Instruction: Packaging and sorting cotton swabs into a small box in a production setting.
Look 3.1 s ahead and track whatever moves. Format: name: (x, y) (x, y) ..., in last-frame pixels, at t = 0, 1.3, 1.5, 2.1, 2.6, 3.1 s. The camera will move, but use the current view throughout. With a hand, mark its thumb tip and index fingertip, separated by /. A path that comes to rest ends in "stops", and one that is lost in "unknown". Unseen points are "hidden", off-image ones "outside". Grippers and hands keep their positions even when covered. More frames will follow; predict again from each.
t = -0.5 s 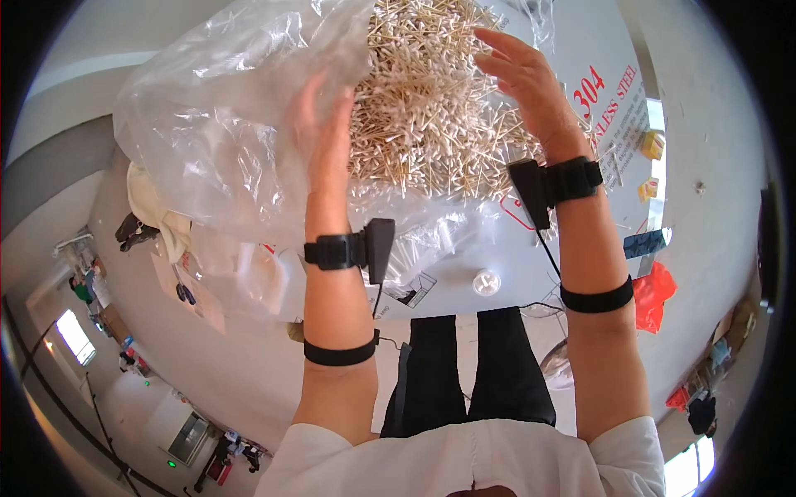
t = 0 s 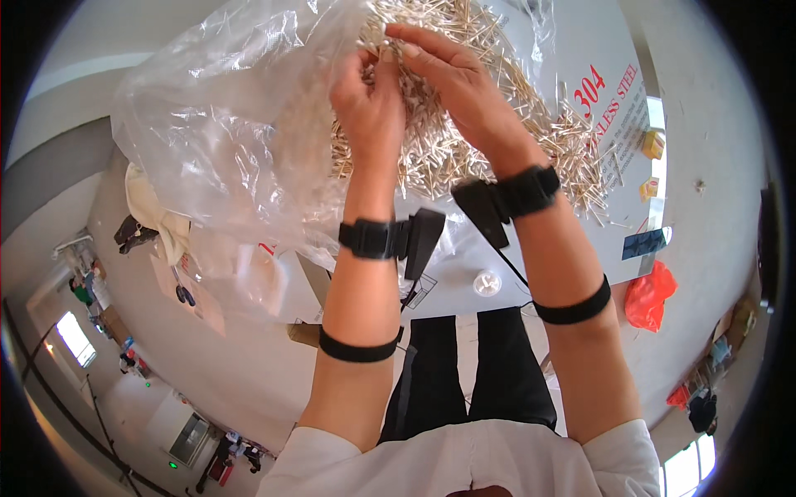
heap of wooden cotton swabs: (410, 81) (409, 87) (403, 71) (410, 87) (429, 86) (420, 57)
left hand: (397, 54)/(388, 57) (374, 45)/(337, 38) (378, 54)/(355, 48) (352, 66)/(333, 61) (320, 88)/(309, 82) (387, 73)/(380, 72)
right hand: (413, 51)/(392, 35) (428, 83)/(439, 51) (405, 84)/(409, 42) (470, 95)/(472, 72) (506, 103)/(512, 71) (446, 113)/(455, 72)

